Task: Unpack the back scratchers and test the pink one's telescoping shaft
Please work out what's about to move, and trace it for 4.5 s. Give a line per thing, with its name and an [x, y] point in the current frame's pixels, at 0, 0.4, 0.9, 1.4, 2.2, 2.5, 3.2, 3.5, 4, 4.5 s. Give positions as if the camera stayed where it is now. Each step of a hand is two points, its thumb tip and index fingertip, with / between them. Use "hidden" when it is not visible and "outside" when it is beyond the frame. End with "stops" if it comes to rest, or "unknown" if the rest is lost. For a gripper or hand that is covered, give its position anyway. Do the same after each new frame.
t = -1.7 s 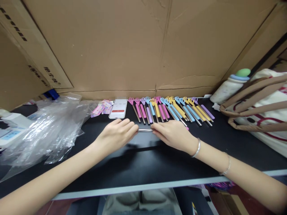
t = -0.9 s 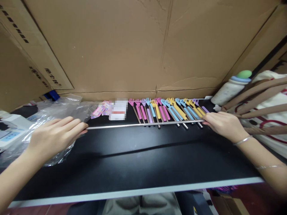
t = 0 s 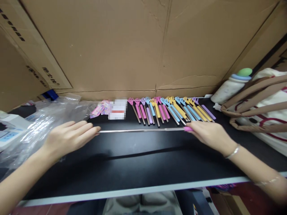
pink telescoping back scratcher: [143, 130] [145, 134] [146, 137] [145, 121] [140, 122] [141, 121] [149, 131] [148, 135] [151, 137] [144, 122]
left hand: [94, 131]/[94, 131] [123, 135]/[119, 135] [129, 137]/[128, 135] [82, 125]/[73, 127] [60, 125]/[63, 122] unknown
right hand: [187, 130]/[190, 130] [166, 135]/[170, 135] [161, 138]/[162, 134] [206, 119]/[211, 119] [220, 121]/[222, 118] [222, 120]/[224, 118] [187, 133]/[185, 130] [171, 137]/[170, 133] [155, 135]/[158, 137] [206, 119]/[211, 121]

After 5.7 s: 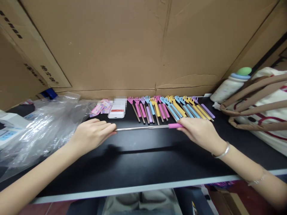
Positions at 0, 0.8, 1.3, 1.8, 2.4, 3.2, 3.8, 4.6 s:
pink telescoping back scratcher: [146, 128] [153, 136] [144, 120] [142, 120] [135, 117] [152, 138] [151, 141] [145, 119]
left hand: [117, 131]/[110, 134] [128, 134]/[123, 137] [78, 125]/[72, 126] [64, 123]/[62, 123] [62, 119]/[61, 118] [124, 137]/[121, 139] [128, 138]/[126, 139] [66, 122]/[61, 122]
right hand: [176, 128]/[181, 129] [157, 134]/[162, 135] [201, 120]/[207, 122] [211, 120]/[213, 121] [217, 118]/[218, 118] [180, 134]/[179, 132] [159, 138]/[162, 137] [222, 116]/[224, 115]

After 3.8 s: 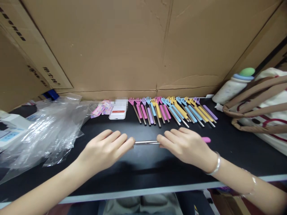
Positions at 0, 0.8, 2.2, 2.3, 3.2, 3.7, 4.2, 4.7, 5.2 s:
pink telescoping back scratcher: [152, 143] [146, 120] [151, 140] [150, 138] [142, 141] [143, 139] [140, 136] [135, 124] [131, 112]
left hand: [129, 140]/[126, 141] [66, 124]/[62, 123] [128, 137]/[124, 139] [128, 135]/[124, 135] [133, 129]/[132, 129] [133, 133]/[137, 128] [132, 132]/[137, 123] [129, 130]/[132, 124] [126, 131]/[130, 133]
right hand: [160, 140]/[163, 139] [224, 118]/[227, 117] [169, 140]/[169, 139] [168, 139]/[166, 137] [160, 158]/[146, 146] [156, 156]/[146, 143] [145, 152]/[142, 144] [135, 135]/[136, 131] [128, 120]/[130, 118]

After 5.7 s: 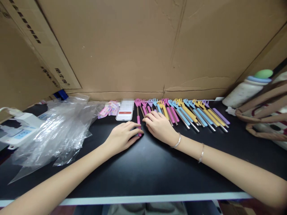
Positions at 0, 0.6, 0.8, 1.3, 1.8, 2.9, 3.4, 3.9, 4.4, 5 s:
pink claw back scratcher with metal shaft: [143, 111] [143, 111] [143, 111] [143, 111] [143, 115] [148, 139] [147, 138] [151, 148] [153, 154] [147, 146]
left hand: [139, 136]/[142, 133] [140, 137]/[141, 134] [140, 136]/[140, 134] [140, 138]/[142, 136] [138, 138]/[141, 138] [138, 134]/[139, 133] [135, 133]/[137, 134] [135, 133]/[138, 132] [140, 144]/[142, 136] [142, 149]/[142, 141]
right hand: [147, 123]/[145, 122] [147, 126]/[143, 125] [146, 127]/[143, 126] [145, 128]/[144, 127] [145, 131]/[145, 131] [157, 164]/[154, 166] [157, 164]/[155, 166] [167, 184]/[172, 186] unknown

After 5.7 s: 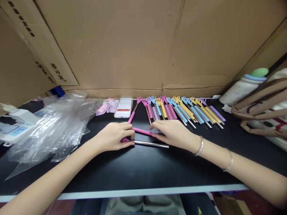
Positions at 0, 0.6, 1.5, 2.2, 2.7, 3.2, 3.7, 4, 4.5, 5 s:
pink claw back scratcher with metal shaft: [142, 143] [143, 142] [143, 142] [139, 137] [129, 122] [127, 119] stops
pink handle sleeve: [144, 132] [149, 130] [160, 122] [169, 112] [166, 115] [165, 116] [164, 117] [164, 118] [164, 118] [163, 120]
left hand: [134, 142]/[131, 139] [126, 124]/[131, 121] [137, 130]/[140, 127] [145, 137]/[151, 135] [134, 123]/[142, 119] [133, 119]/[138, 116] [134, 119]/[139, 116] [135, 119]/[139, 116] [132, 119]/[138, 116] [134, 121]/[137, 118]
right hand: [153, 133]/[153, 130] [153, 130]/[155, 128] [165, 123]/[165, 123] [171, 112]/[170, 110] [167, 116]/[162, 113] [168, 117]/[162, 115] [167, 118]/[162, 117] [167, 118]/[162, 117] [167, 118]/[163, 117] [166, 122]/[162, 119]

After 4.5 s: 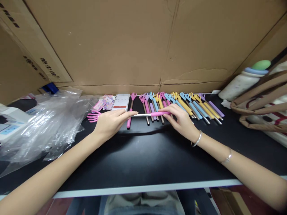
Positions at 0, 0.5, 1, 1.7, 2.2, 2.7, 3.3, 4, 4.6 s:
pink claw back scratcher with metal shaft: [122, 116] [123, 117] [124, 117] [123, 118] [126, 121] [125, 122] [124, 120] [126, 122] [132, 114]
pink handle sleeve: [161, 113] [160, 116] [160, 117] [159, 121] [159, 119] [159, 121] [158, 125] [158, 122] [161, 113]
left hand: [128, 116]/[134, 112] [130, 118]/[133, 115] [128, 118]/[134, 114] [129, 119]/[136, 116] [132, 122]/[136, 118] [133, 122]/[137, 118] [130, 120]/[140, 119] [136, 123]/[138, 120] [130, 116]/[127, 114]
right hand: [164, 114]/[160, 113] [163, 118]/[159, 115] [163, 119]/[158, 117] [160, 121]/[156, 121] [161, 121]/[157, 119] [160, 122]/[156, 119] [159, 125]/[154, 121] [157, 124]/[155, 120] [163, 113]/[162, 113]

